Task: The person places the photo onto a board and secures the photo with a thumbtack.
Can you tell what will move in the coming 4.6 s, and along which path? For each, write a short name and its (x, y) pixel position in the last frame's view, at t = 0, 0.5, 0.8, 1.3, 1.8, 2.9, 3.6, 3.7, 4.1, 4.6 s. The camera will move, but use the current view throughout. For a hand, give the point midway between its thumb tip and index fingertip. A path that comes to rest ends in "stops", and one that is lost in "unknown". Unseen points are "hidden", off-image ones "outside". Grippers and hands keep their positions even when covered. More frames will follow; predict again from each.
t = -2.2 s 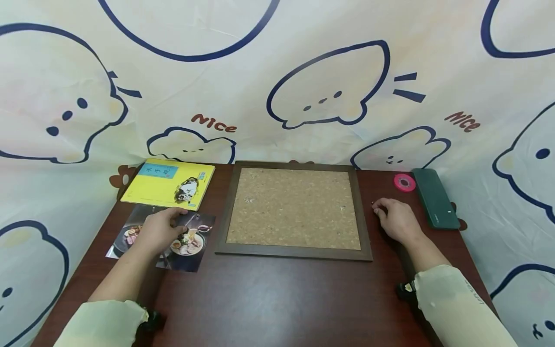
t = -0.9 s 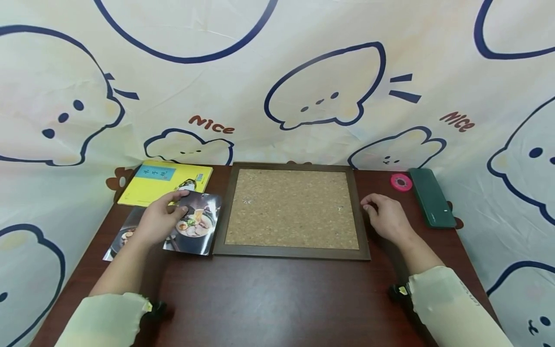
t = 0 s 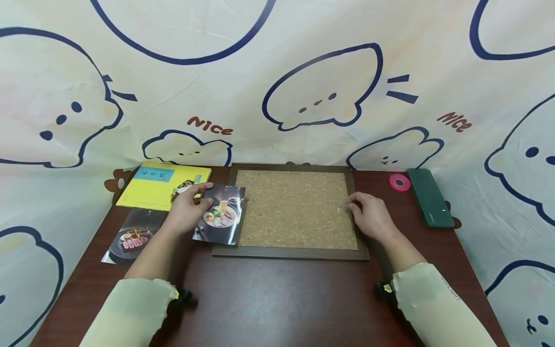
ramen bowl photo: (220, 215) (233, 213) (242, 212) (251, 212) (255, 210) stops
small thumbtack: (348, 202) (336, 202) (327, 202) (312, 202) (298, 200) (274, 191) (263, 186) stops
left hand: (206, 192) (219, 191) (227, 192) (237, 193) (243, 192) (247, 193) stops
right hand: (344, 203) (332, 201) (323, 202) (307, 201) (293, 200) (269, 192) (260, 186) stops

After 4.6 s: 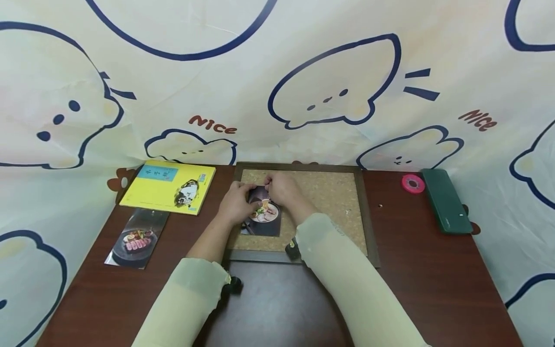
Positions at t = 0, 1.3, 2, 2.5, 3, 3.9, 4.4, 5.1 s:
left hand: (252, 194) (252, 193) (246, 197) (239, 204) (227, 209) (191, 214) (166, 218) (139, 227)
right hand: (261, 184) (262, 189) (275, 193) (296, 199) (323, 206) (360, 209) (372, 204) (375, 204)

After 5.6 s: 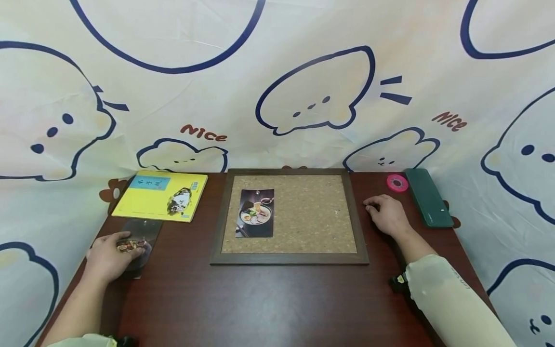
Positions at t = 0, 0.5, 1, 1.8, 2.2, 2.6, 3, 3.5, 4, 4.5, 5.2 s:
steak plate photo: (136, 245) (134, 248) (132, 245) (160, 219) (187, 208) (213, 204) (239, 201) (265, 202) (283, 204) (297, 208) (302, 210)
small thumbtack: (365, 204) (365, 204) (364, 205) (365, 205) (363, 204) (355, 202) (347, 199) (338, 198) (329, 194) (317, 189) (302, 188)
left hand: (127, 243) (122, 242) (120, 234) (148, 209) (171, 203) (197, 200) (224, 197) (248, 197) (266, 200) (281, 204) (288, 209)
right hand: (362, 205) (362, 204) (362, 206) (362, 205) (359, 204) (352, 203) (343, 199) (334, 197) (324, 193) (313, 189) (298, 187)

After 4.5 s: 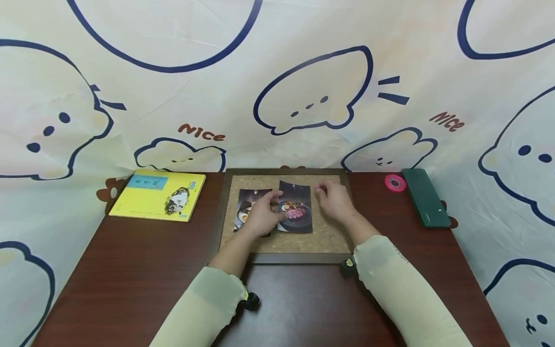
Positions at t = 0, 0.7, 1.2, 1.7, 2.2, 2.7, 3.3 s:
small thumbtack: (315, 189) (300, 188) (298, 188) (298, 189) (298, 188) (299, 189) hidden
right hand: (311, 189) (296, 187) stops

